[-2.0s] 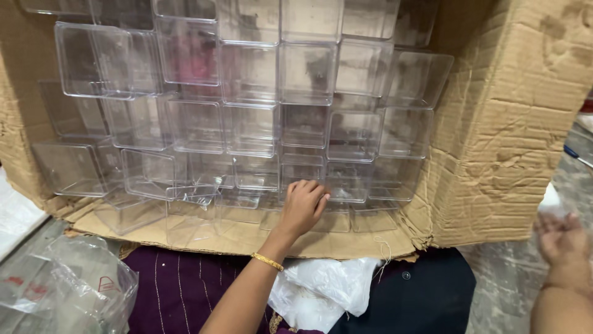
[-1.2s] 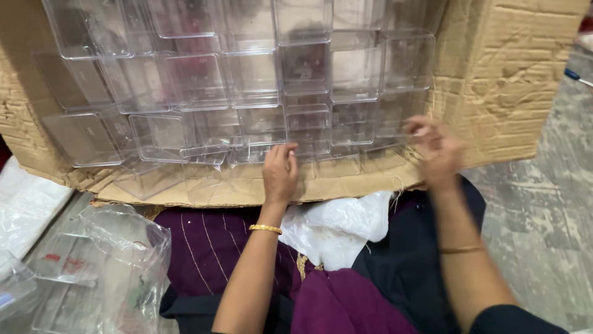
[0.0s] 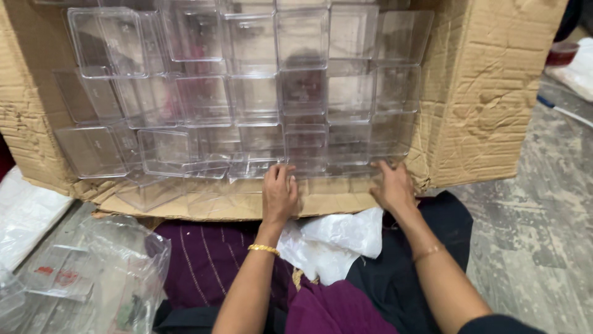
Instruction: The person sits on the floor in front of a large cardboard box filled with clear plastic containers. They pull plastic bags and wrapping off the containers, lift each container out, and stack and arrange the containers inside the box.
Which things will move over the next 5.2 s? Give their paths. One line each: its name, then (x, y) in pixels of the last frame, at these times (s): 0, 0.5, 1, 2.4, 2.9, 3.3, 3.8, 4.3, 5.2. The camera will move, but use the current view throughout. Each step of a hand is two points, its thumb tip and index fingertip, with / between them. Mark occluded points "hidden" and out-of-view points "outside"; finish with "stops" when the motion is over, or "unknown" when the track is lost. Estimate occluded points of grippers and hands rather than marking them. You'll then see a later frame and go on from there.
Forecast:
clear plastic container: (320, 193) (368, 173) (307, 165) (288, 169) (285, 171) (290, 166) (318, 159) (357, 156) (462, 37)
clear plastic lid: hidden hidden hidden (302, 165) (302, 170) (302, 164) (331, 156) (372, 154) (425, 94)
left hand: (293, 178)/(293, 166) (357, 166)/(351, 159) (278, 164)/(286, 140) (284, 176)/(286, 150) (284, 175)/(288, 151) (288, 170)/(293, 150) (308, 136)/(309, 122) (355, 134)/(369, 126) (350, 119)/(373, 83)
right hand: (370, 191)/(374, 160) (380, 183)/(382, 151) (361, 177)/(361, 170) (306, 200)/(305, 137) (305, 204)/(303, 143) (304, 197)/(308, 140) (334, 156)/(331, 140) (377, 150)/(354, 160) (433, 161)/(447, 108)

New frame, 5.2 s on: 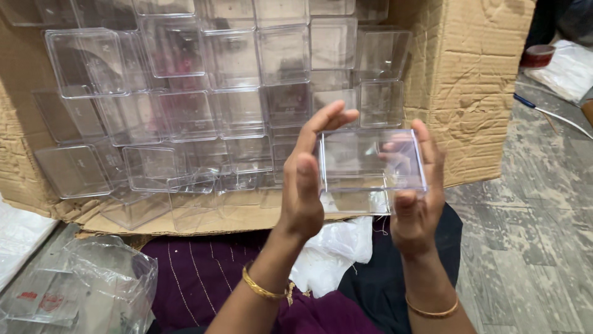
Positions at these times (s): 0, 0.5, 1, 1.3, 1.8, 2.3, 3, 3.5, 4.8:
clear plastic container: (366, 173) (390, 181) (381, 157) (291, 159) (257, 163) stops
clear plastic lid: (372, 160) (394, 157) (389, 138) (294, 144) hidden hidden (255, 151) stops
clear plastic container: (195, 210) (195, 210) (195, 210) (193, 192) (246, 157) (279, 143) (310, 129) (309, 131) (275, 154)
left hand: (305, 162)/(336, 112) (323, 171)/(354, 139) (319, 148)/(315, 121) (196, 184)/(205, 173) (212, 154)/(216, 138) (229, 138)/(260, 128) (258, 118)/(282, 112) (253, 121)/(267, 111) (224, 160)/(238, 143)
right hand: (406, 198)/(419, 131) (445, 234)/(436, 141) (428, 167)/(413, 126) (308, 140)/(311, 138) (354, 182)/(350, 179) (345, 179)/(341, 171) (320, 144)/(316, 153) (312, 139)/(307, 143) (379, 181)/(380, 181)

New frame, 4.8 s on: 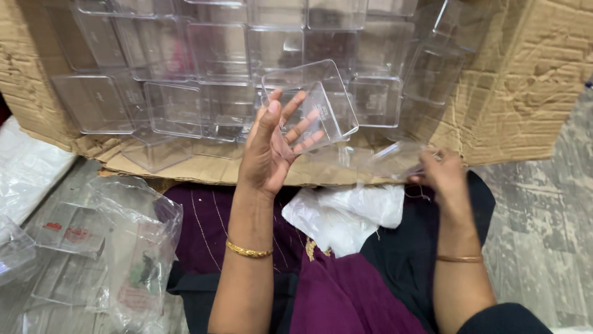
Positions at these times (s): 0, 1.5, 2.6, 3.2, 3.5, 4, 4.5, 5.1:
clear plastic container: (310, 109) (389, 193) (413, 203) (352, 172) (344, 172) (314, 98) (300, 91) (311, 84)
clear plastic lid: (397, 161) (453, 203) (432, 195) (357, 156) (351, 155) (319, 81) (301, 74) (311, 68)
left hand: (273, 108)/(280, 90) (369, 172)/(375, 167) (404, 182)/(408, 154) (283, 162)/(319, 136) (279, 153)/(287, 117) (279, 156)/(256, 133) (271, 165)/(265, 138) (274, 162)/(270, 140)
right hand: (425, 153)/(424, 153) (408, 250)/(451, 162) (416, 192)/(373, 147) (344, 201)/(377, 148) (338, 194)/(372, 145) (311, 108)/(350, 71) (308, 115)/(331, 75) (321, 108)/(335, 80)

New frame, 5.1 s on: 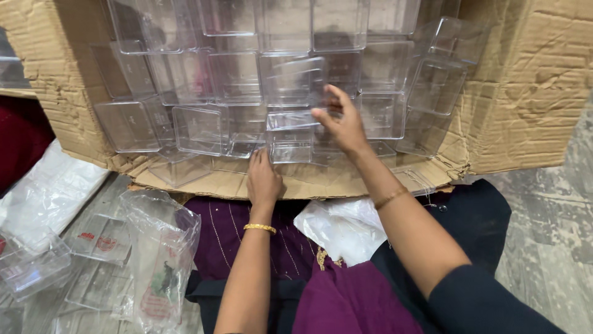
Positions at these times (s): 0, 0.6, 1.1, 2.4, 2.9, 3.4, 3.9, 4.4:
clear plastic container: (298, 85) (388, 126) (361, 156) (282, 88) stops
clear plastic lid: (298, 70) (388, 144) (369, 172) (281, 65) stops
clear plastic container: (232, 164) (232, 164) (232, 164) (238, 160) (230, 154) (295, 110) (301, 125) (314, 146)
clear plastic lid: (412, 181) (412, 181) (412, 181) (382, 169) (372, 161) (379, 32) (349, 105) (347, 140)
left hand: (270, 170)/(266, 147) (281, 162)/(269, 143) (283, 168)/(271, 152) (246, 158)/(223, 139) (236, 156)/(218, 140) (275, 122)/(282, 91) (267, 120)/(290, 99) (283, 135)/(301, 115)
right hand: (312, 111)/(328, 83) (399, 140)/(409, 128) (379, 160)/(387, 147) (364, 157)/(383, 137) (363, 187)/(369, 141) (354, 92)/(361, 92) (341, 134)/(360, 79) (339, 183)/(352, 101)

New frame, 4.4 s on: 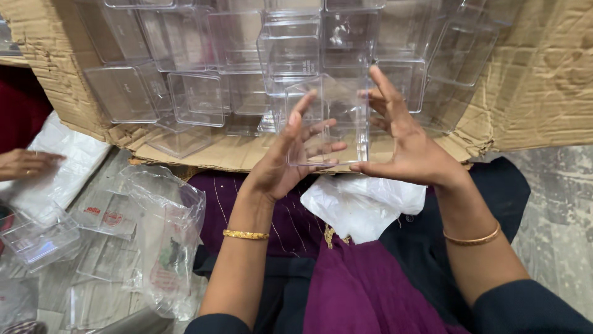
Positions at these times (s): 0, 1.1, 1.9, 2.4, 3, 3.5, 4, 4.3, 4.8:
clear plastic container: (322, 125) (328, 140) (332, 144) (330, 146) (339, 155) (348, 158) (353, 165) (352, 172) (348, 174)
clear plastic lid: (363, 122) (364, 137) (361, 143) (358, 147) (367, 152) (374, 159) (381, 166) (375, 171) (371, 174)
left hand: (292, 117)/(311, 92) (307, 116)/(325, 105) (317, 121)/(329, 109) (322, 124)/(334, 115) (360, 217)/(345, 98) (369, 219)/(351, 95) (380, 231)/(373, 115) (382, 227)/(370, 115) (378, 236)/(362, 120)
right hand: (353, 171)/(373, 77) (350, 198)/(374, 83) (353, 203)/(370, 92) (350, 207)/(368, 97) (365, 209)/(369, 102) (375, 214)/(379, 107) (375, 220)/(379, 116) (375, 226)/(374, 118) (377, 231)/(369, 125)

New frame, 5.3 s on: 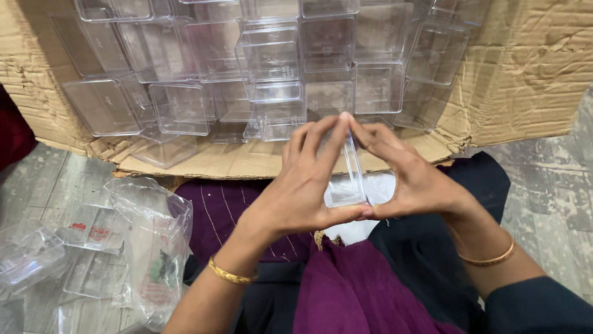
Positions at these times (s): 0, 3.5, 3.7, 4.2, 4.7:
clear plastic container: (339, 169) (218, 149) stops
left hand: (372, 217)/(350, 116) (366, 138)/(328, 62) (278, 102)/(251, 69) (270, 136)/(260, 101) (275, 140)/(269, 114)
right hand: (363, 216)/(350, 125) (565, 104)/outside (377, 110)/(380, 87) (309, 157)/(325, 123) (318, 147)/(321, 131)

